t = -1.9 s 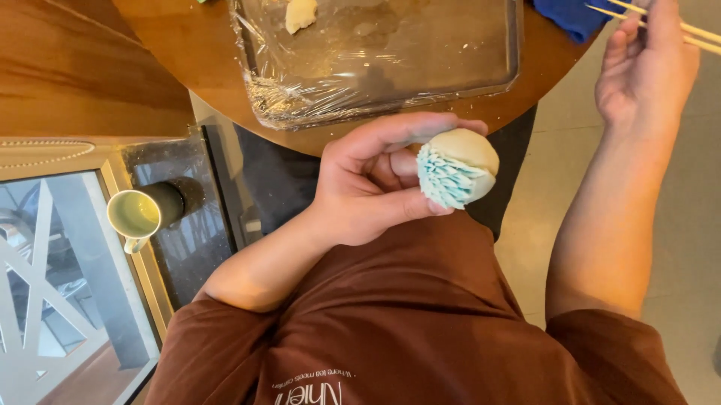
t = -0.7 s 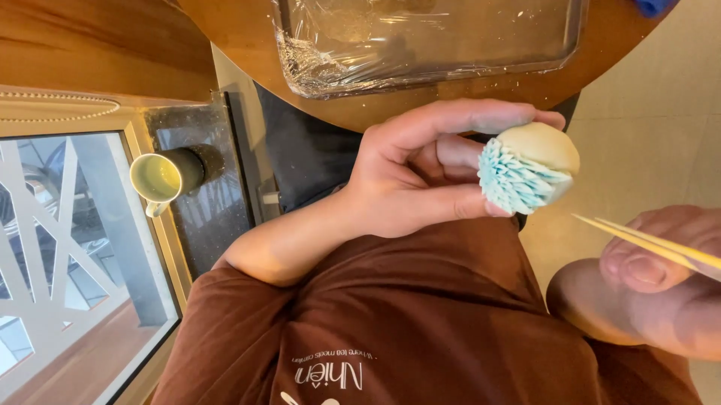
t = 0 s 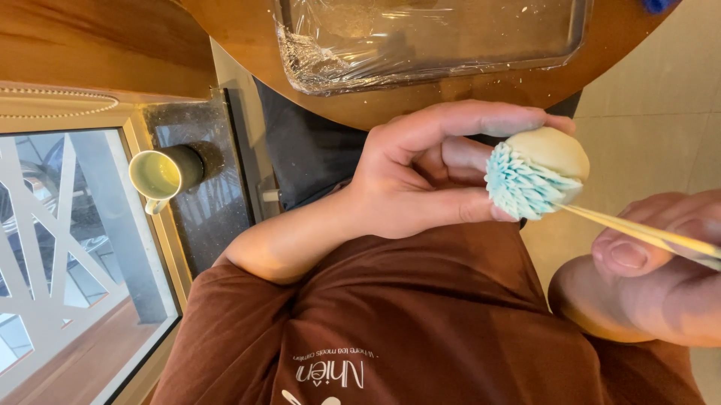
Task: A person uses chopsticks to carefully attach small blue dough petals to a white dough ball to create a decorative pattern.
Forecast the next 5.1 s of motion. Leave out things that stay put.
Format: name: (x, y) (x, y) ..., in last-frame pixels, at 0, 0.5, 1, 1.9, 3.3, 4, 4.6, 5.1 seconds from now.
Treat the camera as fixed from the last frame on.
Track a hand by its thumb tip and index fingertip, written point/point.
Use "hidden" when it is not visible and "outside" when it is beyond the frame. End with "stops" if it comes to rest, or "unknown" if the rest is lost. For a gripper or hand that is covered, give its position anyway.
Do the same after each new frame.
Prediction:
white dough ball with blue petals: (537, 172) (537, 174) (537, 177) (536, 180) (513, 130) (500, 119) (508, 131) (510, 136)
pair of wooden chopsticks: (659, 237) (658, 233) (659, 237) (660, 240) (689, 53) (683, 179) (642, 187) (638, 187)
right hand: outside/(644, 252) outside/(672, 232) outside/(666, 235) (719, 267)/(655, 255) (591, 27)/(587, 49) (642, 169)/(662, 181) (605, 176)/(666, 191) (612, 171)/(672, 175)

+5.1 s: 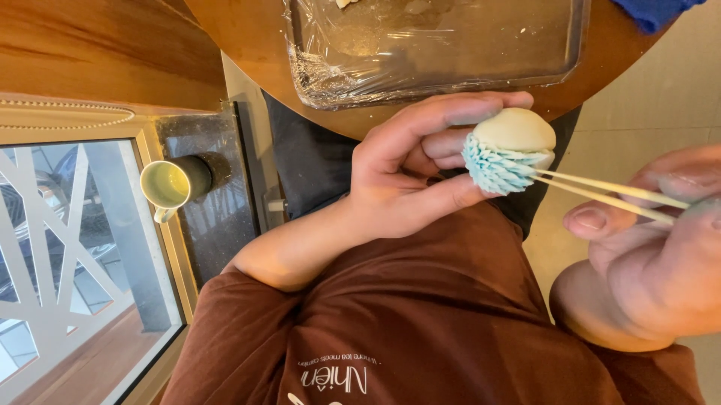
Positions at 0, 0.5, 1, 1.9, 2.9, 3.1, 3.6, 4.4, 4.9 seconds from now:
white dough ball with blue petals: (509, 150) (511, 158) (517, 169) (522, 178) (525, 172) (527, 166) (525, 141) (535, 89) (526, 108)
pair of wooden chopsticks: (634, 199) (638, 206) (642, 215) (649, 225) (661, 226) (666, 222) (710, 197) outside outside
left hand: (483, 185)/(484, 102) (484, 195)/(493, 105) (485, 205)/(504, 113) (485, 211)/(513, 123) (493, 205)/(505, 121) (494, 203)/(506, 118) (495, 185)/(504, 94) (527, 123)/(525, 46) (517, 141)/(518, 62)
right hand: (609, 184)/(666, 188) (613, 191)/(671, 192) (604, 205)/(669, 205) (596, 223)/(678, 224) (673, 228)/(692, 231) (631, 224)/(699, 240) outside/(719, 218) outside outside

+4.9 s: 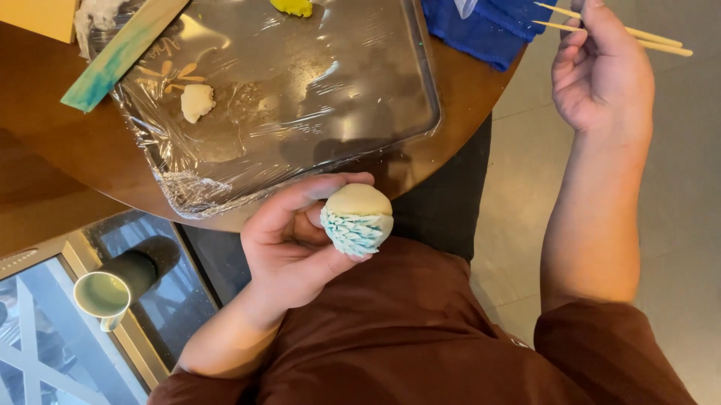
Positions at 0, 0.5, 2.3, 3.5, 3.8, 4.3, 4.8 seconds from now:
white dough ball with blue petals: (357, 219) (361, 248) (329, 268) (334, 290) (334, 292) (338, 291) (340, 300)
pair of wooden chopsticks: (614, 32) outside (563, 198) (497, 271) (490, 274) (493, 275) (498, 287)
left hand: (360, 250)/(336, 180) (362, 281)/(339, 207) (322, 310)/(300, 229) (320, 330)/(303, 249) (324, 331)/(303, 250) (324, 333)/(310, 247) (328, 339)/(312, 254)
right hand: outside/(588, 12) outside (613, 221)/(591, 211) (538, 277)/(506, 276) (533, 291)/(499, 273) (507, 279)/(500, 269) (546, 307)/(509, 280)

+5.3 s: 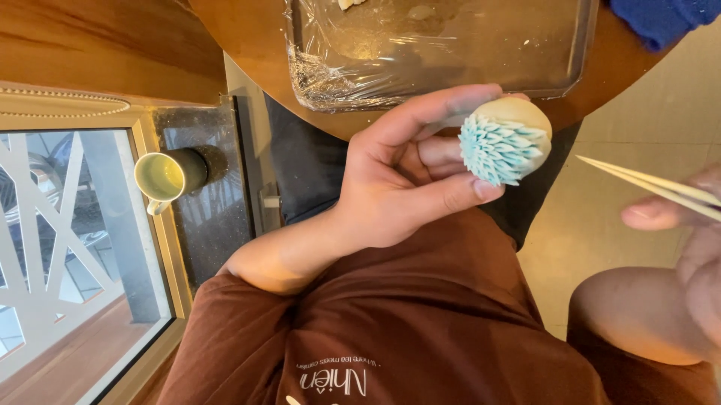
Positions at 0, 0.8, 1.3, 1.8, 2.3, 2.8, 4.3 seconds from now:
white dough ball with blue petals: (506, 141) (497, 138) (549, 231) (643, 209) (517, 103) (487, 108) (500, 124)
pair of wooden chopsticks: (665, 189) (661, 177) (591, 176) (504, 182) (713, 121) (651, 62) (655, 187)
left hand: (485, 188)/(484, 95) (481, 187)/(473, 88) (504, 263)/(541, 168) (554, 254)/(622, 82) (486, 195)/(492, 16) (467, 167)/(465, 44) (483, 176)/(475, 73)
right hand: (649, 224)/(675, 215) (618, 164)/(629, 175) (513, 200)/(506, 175) (533, 214)/(519, 167) (553, 134)/(566, 118) (525, 81)/(542, 73) (697, 193)/(686, 188)

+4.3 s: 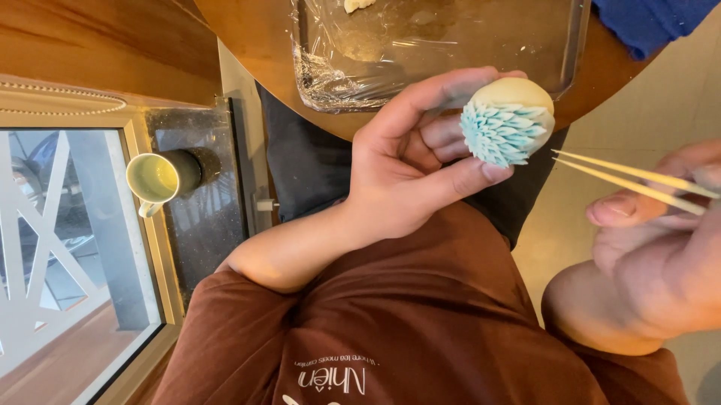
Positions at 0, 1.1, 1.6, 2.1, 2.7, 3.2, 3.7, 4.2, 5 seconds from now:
white dough ball with blue petals: (508, 121) (512, 133) (517, 136) (516, 136) (516, 139) (523, 152) (527, 167) (530, 176) (531, 183)
pair of wooden chopsticks: (648, 183) (642, 195) (637, 197) (633, 196) (629, 196) (638, 209) (642, 227) (645, 235) (647, 242)
left hand: (493, 171)/(484, 73) (493, 179)/(488, 82) (494, 183)/(492, 85) (496, 182)/(491, 86) (496, 185)/(493, 87) (495, 194)/(503, 96) (494, 207)/(512, 107) (495, 213)/(512, 124) (496, 221)/(518, 129)
right hand: (686, 188)/(676, 183) (617, 188)/(646, 207) (634, 195)/(669, 193) (658, 197)/(675, 185) (655, 197)/(672, 183) (611, 196)/(669, 197) (628, 215)/(689, 210) (642, 226)/(686, 220) (658, 236)/(678, 230)

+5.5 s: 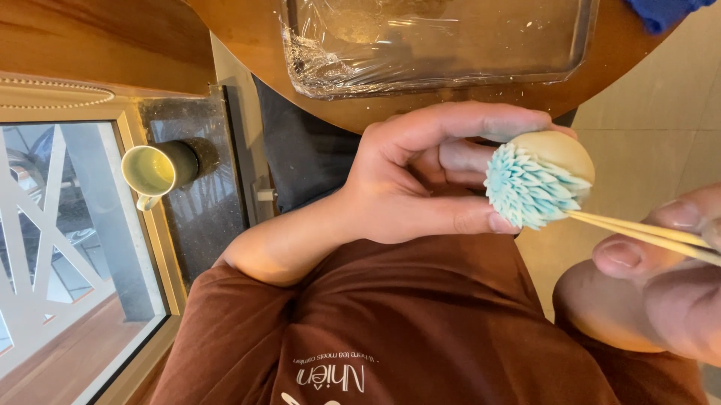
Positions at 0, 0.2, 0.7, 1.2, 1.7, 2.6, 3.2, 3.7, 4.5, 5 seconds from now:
white dough ball with blue petals: (540, 179) (540, 176) (539, 167) (537, 161) (519, 105) (533, 125) (533, 127) (537, 137) (542, 147) (536, 138)
pair of wooden chopsticks: (659, 234) (661, 232) (663, 222) (664, 217) (687, 159) (645, 193) (643, 192) (647, 200) (656, 210) hidden
left hand: (498, 216)/(531, 114) (498, 213)/(532, 113) (501, 206)/(520, 116) (496, 200)/(516, 110) (498, 162)/(487, 82) (506, 176)/(496, 99) (506, 179)/(496, 102) (504, 189)/(499, 110) (508, 196)/(506, 116) (504, 190)/(497, 110)
right hand: (680, 230)/(688, 223) (683, 230)/(686, 221) (693, 228)/(682, 220) (708, 232)/(681, 222) outside/(693, 218) (632, 180)/(657, 194) (645, 186)/(643, 203) (658, 195)/(651, 210) (685, 210)/(668, 221) unknown

